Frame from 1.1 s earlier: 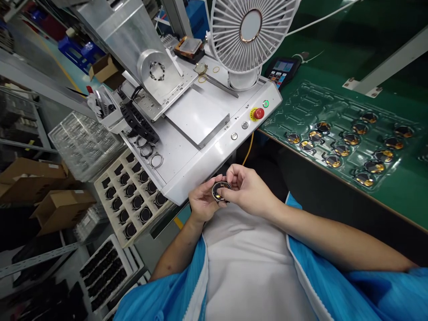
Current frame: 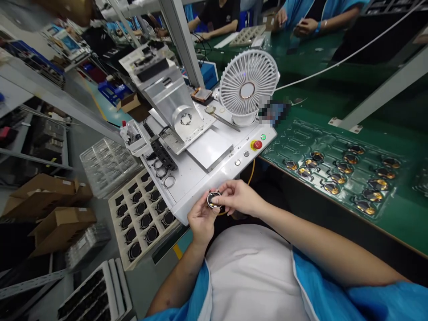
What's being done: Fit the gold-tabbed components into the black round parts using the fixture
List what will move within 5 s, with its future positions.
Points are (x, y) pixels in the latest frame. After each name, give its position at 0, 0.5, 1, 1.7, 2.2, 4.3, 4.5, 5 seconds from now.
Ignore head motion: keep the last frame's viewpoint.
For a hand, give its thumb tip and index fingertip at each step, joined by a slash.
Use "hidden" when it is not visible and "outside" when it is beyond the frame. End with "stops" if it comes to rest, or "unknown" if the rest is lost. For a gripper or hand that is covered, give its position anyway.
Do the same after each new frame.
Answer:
black round watch case: (215, 199) (219, 206) (221, 208) (230, 207) (420, 213) hidden hidden hidden
gold-tabbed round component: (215, 199) (219, 206) (221, 208) (230, 207) (420, 213) hidden hidden hidden
black round watch case: (151, 65) (151, 65) (151, 65) (151, 65) (151, 65) (151, 65) (152, 72) (168, 51)
left hand: (217, 208)/(207, 192) (228, 215)/(212, 191) (230, 218)/(213, 194) (239, 216)/(227, 196) (241, 211)/(240, 204) (135, 205)/(139, 210) (139, 205)/(141, 212) (137, 211)/(143, 210)
right hand: (211, 195)/(222, 190) (230, 141)/(238, 143) (220, 197)/(231, 197) (229, 207)/(236, 205) (410, 206)/(402, 212) (225, 109)/(226, 103) (171, 77)/(165, 76) (181, 81)/(179, 64)

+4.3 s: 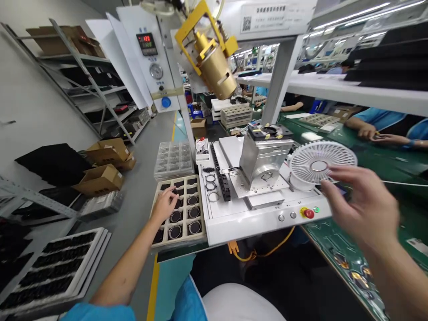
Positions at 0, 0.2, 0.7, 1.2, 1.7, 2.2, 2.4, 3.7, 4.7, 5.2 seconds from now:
black round watch case: (270, 132) (268, 129) (299, 133) (297, 245) (312, 261) (310, 234) (307, 225) (268, 259) (272, 267) (276, 269)
gold-tabbed round component: hidden hidden hidden hidden hidden hidden hidden (395, 265) (390, 264) (309, 257)
black round watch case: hidden hidden (174, 197) (218, 149) (262, 130) (265, 131) (267, 130) hidden (259, 119) (259, 119)
left hand: (178, 195)/(177, 200) (181, 197)/(177, 204) (179, 201)/(179, 202) (223, 155)/(221, 158) (279, 132)/(270, 137) (277, 157)/(272, 129) (277, 153)/(271, 130) (274, 268)/(270, 252) (276, 278)/(272, 261) (279, 278)/(283, 252)
right hand: (311, 172)/(314, 168) (277, 136)/(272, 133) (294, 145)/(296, 136) (300, 250)/(294, 246) (318, 268)/(309, 262) (312, 238)/(311, 225) (303, 225)/(310, 205) (377, 265)/(374, 258) (383, 260)/(372, 252) (294, 256)/(291, 262)

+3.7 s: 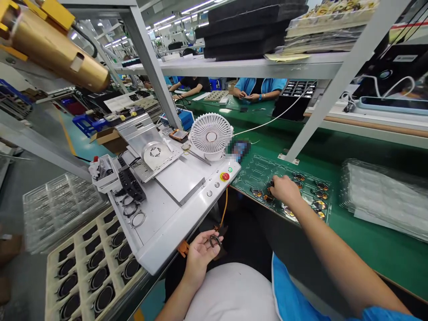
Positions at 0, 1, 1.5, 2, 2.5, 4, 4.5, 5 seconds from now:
black round watch case: (213, 241) (217, 246) (214, 251) (199, 259) (223, 262) (204, 254) (205, 254) (205, 248)
gold-tabbed round component: (273, 183) (271, 184) (219, 228) (206, 179) (212, 221) (205, 254) (206, 254) (206, 248)
left hand: (218, 246)/(214, 233) (221, 254)/(217, 239) (215, 259)/(217, 228) (201, 269)/(198, 230) (233, 278)/(218, 231) (209, 270)/(198, 243) (211, 272)/(197, 243) (213, 264)/(200, 241)
right hand: (272, 186)/(270, 182) (272, 181)/(268, 179) (222, 227)/(222, 233) (203, 177)/(209, 174) (212, 222)/(210, 218) (202, 256)/(214, 244) (203, 254)/(212, 241) (197, 250)/(214, 247)

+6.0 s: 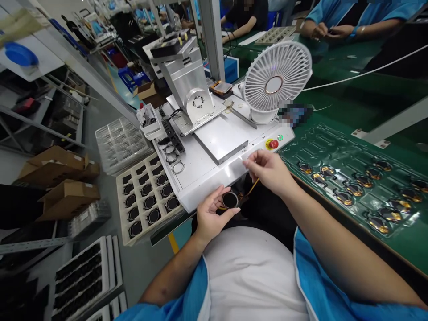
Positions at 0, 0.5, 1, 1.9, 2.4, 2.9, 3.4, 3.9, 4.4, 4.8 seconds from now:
black round watch case: (173, 42) (173, 42) (173, 42) (173, 42) (173, 42) (173, 42) (183, 39) (261, 51) (285, 150) (277, 155)
black round watch case: hidden hidden hidden hidden hidden (121, 192) (105, 153) (193, 41) (189, 34) (189, 27)
left hand: (238, 211)/(223, 185) (239, 209)/(229, 187) (238, 209)/(230, 189) (246, 212)/(245, 203) (148, 188)/(148, 182) (127, 194)/(129, 200) (115, 158)/(122, 166) (207, 29)/(196, 61) (230, 78)/(203, 49) (231, 75)/(206, 56)
right hand: (238, 163)/(249, 167) (232, 199)/(241, 205) (234, 199)/(240, 206) unknown

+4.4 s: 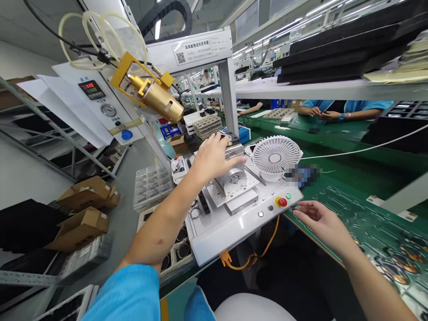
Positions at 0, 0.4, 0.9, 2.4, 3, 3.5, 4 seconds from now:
black round watch case: (294, 210) (289, 212) (289, 216) (255, 271) (252, 282) (257, 292) (248, 286)
gold-tabbed round component: hidden hidden hidden (326, 228) (262, 252) (261, 250) (258, 257)
left hand: (245, 158)/(228, 139) (245, 159)/(230, 144) (253, 276)/(253, 268) (260, 280)/(258, 261) (247, 295)/(257, 253) outside/(259, 256) (242, 300)/(253, 255)
right hand: (292, 211)/(296, 206) (288, 213)/(290, 197) (285, 215)/(288, 197) (322, 231)/(320, 231) (270, 259)/(264, 249) (263, 247)/(257, 241) (262, 258)/(260, 266)

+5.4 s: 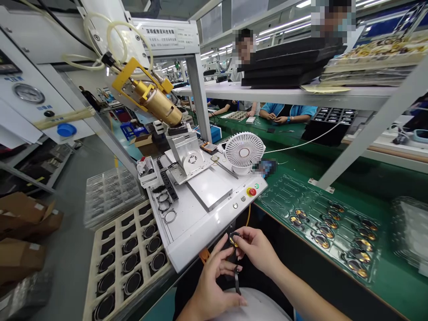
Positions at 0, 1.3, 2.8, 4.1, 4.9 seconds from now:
black round watch case: (237, 281) (239, 275) (224, 264) (221, 257) (213, 254)
gold-tabbed round component: (235, 239) (241, 242) (224, 264) (221, 257) (213, 254)
left hand: (247, 315)/(232, 250) (248, 303)/(232, 246) (229, 283)/(217, 247) (225, 270)/(217, 246) (221, 267)/(209, 240)
right hand: (231, 235)/(232, 242) (239, 241)/(239, 245) (221, 263)/(230, 249) (217, 256)/(225, 257) (228, 187)/(236, 191)

